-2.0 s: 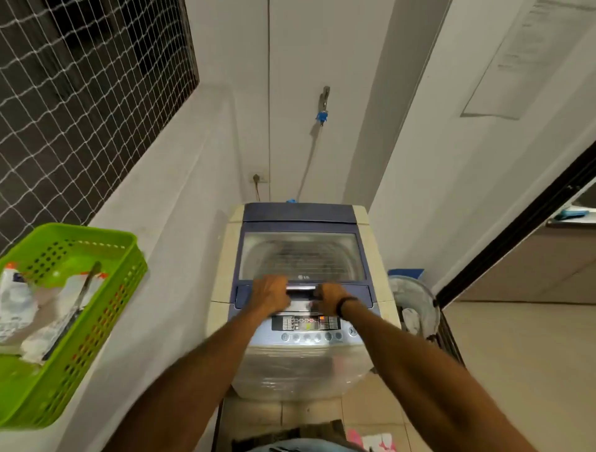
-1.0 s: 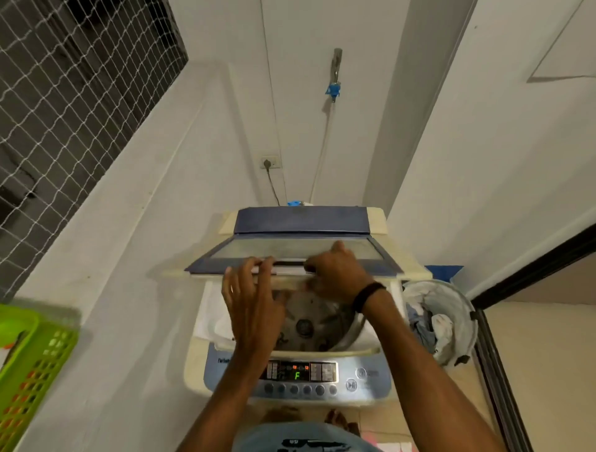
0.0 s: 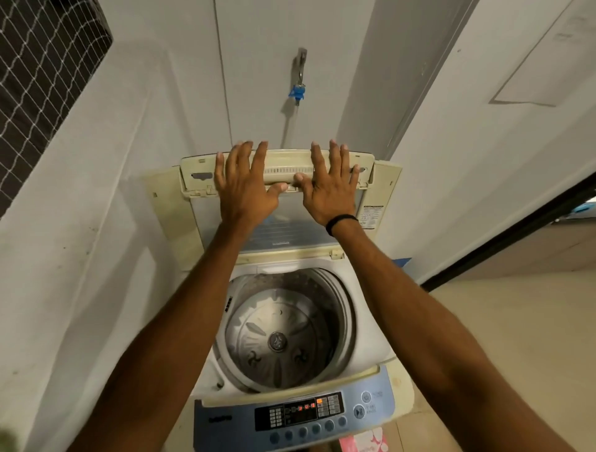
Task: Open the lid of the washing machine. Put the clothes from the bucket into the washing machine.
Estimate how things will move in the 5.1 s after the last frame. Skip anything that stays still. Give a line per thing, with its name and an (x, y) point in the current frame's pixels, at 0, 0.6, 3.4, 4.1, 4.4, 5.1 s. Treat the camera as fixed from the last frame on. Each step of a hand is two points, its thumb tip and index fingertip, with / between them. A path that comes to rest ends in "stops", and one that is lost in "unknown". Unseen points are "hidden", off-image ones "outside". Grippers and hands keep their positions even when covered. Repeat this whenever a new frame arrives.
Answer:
light blue-grey garment: hidden hidden hidden (302, 255) (250, 290) (269, 336)
small white garment: (414, 331) (414, 331) (414, 331) (414, 331) (414, 331) (406, 300)
left hand: (284, 185)/(261, 145) (307, 226)/(279, 191) unknown
right hand: (301, 175)/(317, 148) (350, 231)/(358, 208) unknown

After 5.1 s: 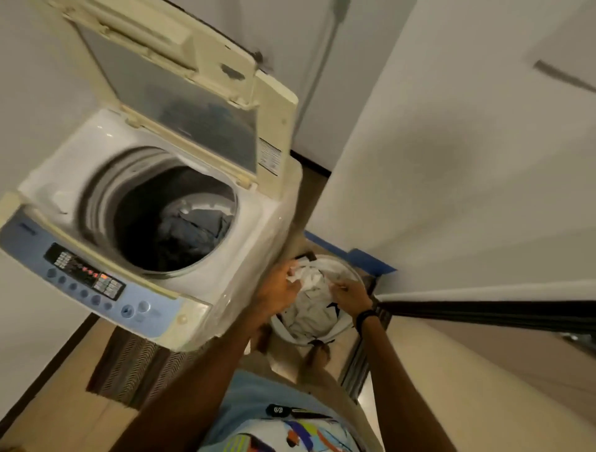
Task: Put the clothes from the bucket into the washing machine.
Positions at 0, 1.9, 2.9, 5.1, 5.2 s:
small white garment: (310, 284) (252, 256) (221, 233) hidden hidden
white garment with dark print: hidden (307, 295) (307, 295) (254, 232) (232, 210)
left hand: (303, 286)/(299, 270) (226, 277)/(229, 263) (307, 287)/(307, 286) (184, 258)/(182, 239) (132, 243)/(137, 232)
right hand: (333, 291)/(337, 306) (275, 265)/(273, 266) (331, 301)/(329, 309) (236, 232)/(245, 208) (197, 215)/(209, 187)

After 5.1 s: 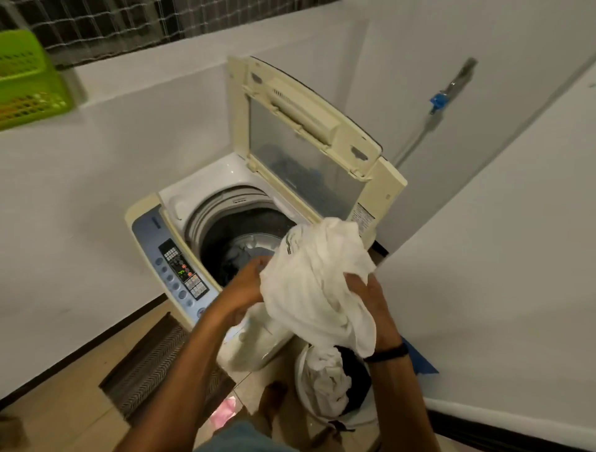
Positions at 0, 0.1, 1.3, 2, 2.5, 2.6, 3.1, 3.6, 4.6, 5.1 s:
white garment with dark print: (319, 280) (305, 255) (260, 275) (260, 275) (260, 275) (260, 275) (260, 275) hidden hidden hidden
white garment: (326, 377) (326, 377) (326, 377) (335, 377) (302, 316) (293, 300) (255, 228) (257, 272) stops
white garment: hidden hidden hidden hidden hidden hidden hidden (357, 339) (331, 384) (375, 369)
left hand: (280, 279)/(283, 263) (247, 255)/(251, 248) (339, 376)/(335, 374) (335, 383)/(317, 357) unknown
right hand: (337, 269)/(343, 253) (312, 247)/(324, 229) (355, 401)/(354, 406) (357, 381)/(350, 373) unknown

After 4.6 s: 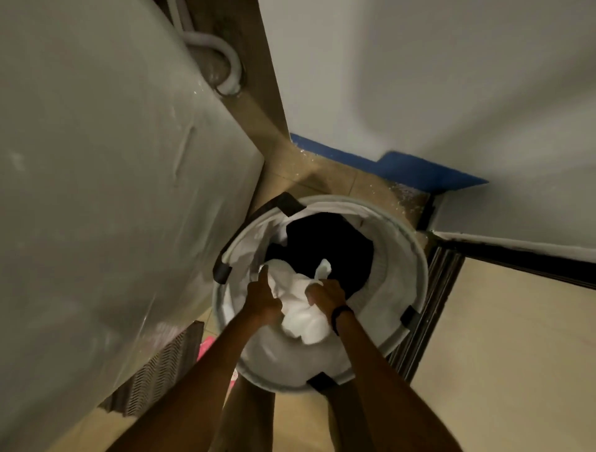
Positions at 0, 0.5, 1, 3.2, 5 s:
white garment: (298, 303) (297, 407) hidden hidden outside
black garment: (328, 247) (328, 247) (328, 247) (295, 319) hidden
left hand: (280, 300)/(266, 265) (202, 372)/(244, 338) unknown
right hand: (306, 298)/(309, 295) (376, 423)/(367, 375) unknown

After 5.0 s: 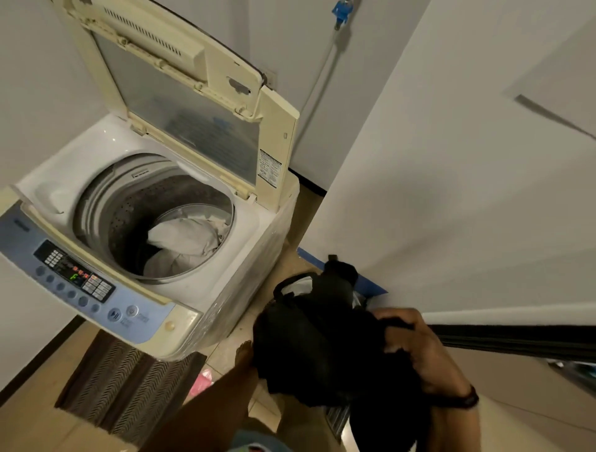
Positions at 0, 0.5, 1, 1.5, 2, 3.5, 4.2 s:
black garment: (335, 349) (292, 294) (198, 216) (33, 46) (129, 146) hidden hidden
navy and pale blue clothes bundle: (302, 320) (302, 320) (302, 320) (302, 320) (302, 320) (302, 314) (321, 347)
right hand: (377, 344)/(366, 340) (346, 282)/(343, 266) (215, 187)/(218, 174) outside (97, 101)/(146, 76) (323, 315)/(324, 314) (330, 332)/(341, 326)

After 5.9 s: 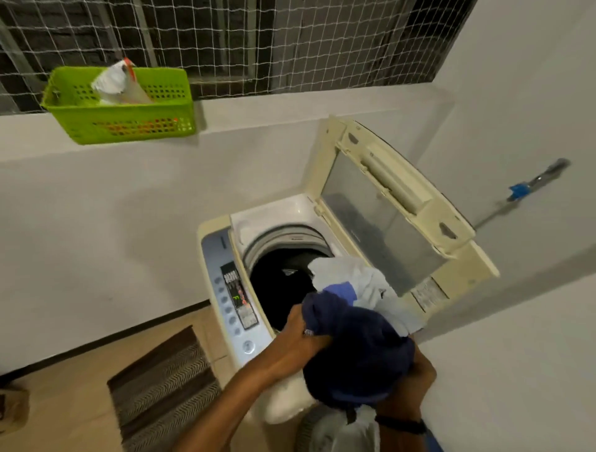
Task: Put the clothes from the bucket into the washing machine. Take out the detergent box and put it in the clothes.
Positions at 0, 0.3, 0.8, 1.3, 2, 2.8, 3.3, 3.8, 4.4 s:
navy and pale blue clothes bundle: (359, 336) (304, 264) (303, 207) (279, 253) (280, 257) stops
left hand: (332, 337)/(338, 313) (296, 270)/(308, 260) (302, 193)/(302, 211) (289, 243)/(280, 249) (315, 237)/(313, 249) (340, 237)/(340, 253) (341, 235)/(340, 255) (330, 240)/(325, 260) (303, 243)/(297, 259)
right hand: (438, 310)/(444, 311) (358, 278)/(340, 260) (350, 216)/(334, 206) (304, 279)/(307, 287) (331, 262)/(325, 267) (351, 260)/(351, 275) (352, 258)/(355, 275) (337, 268)/(344, 285) (313, 266)/(304, 267)

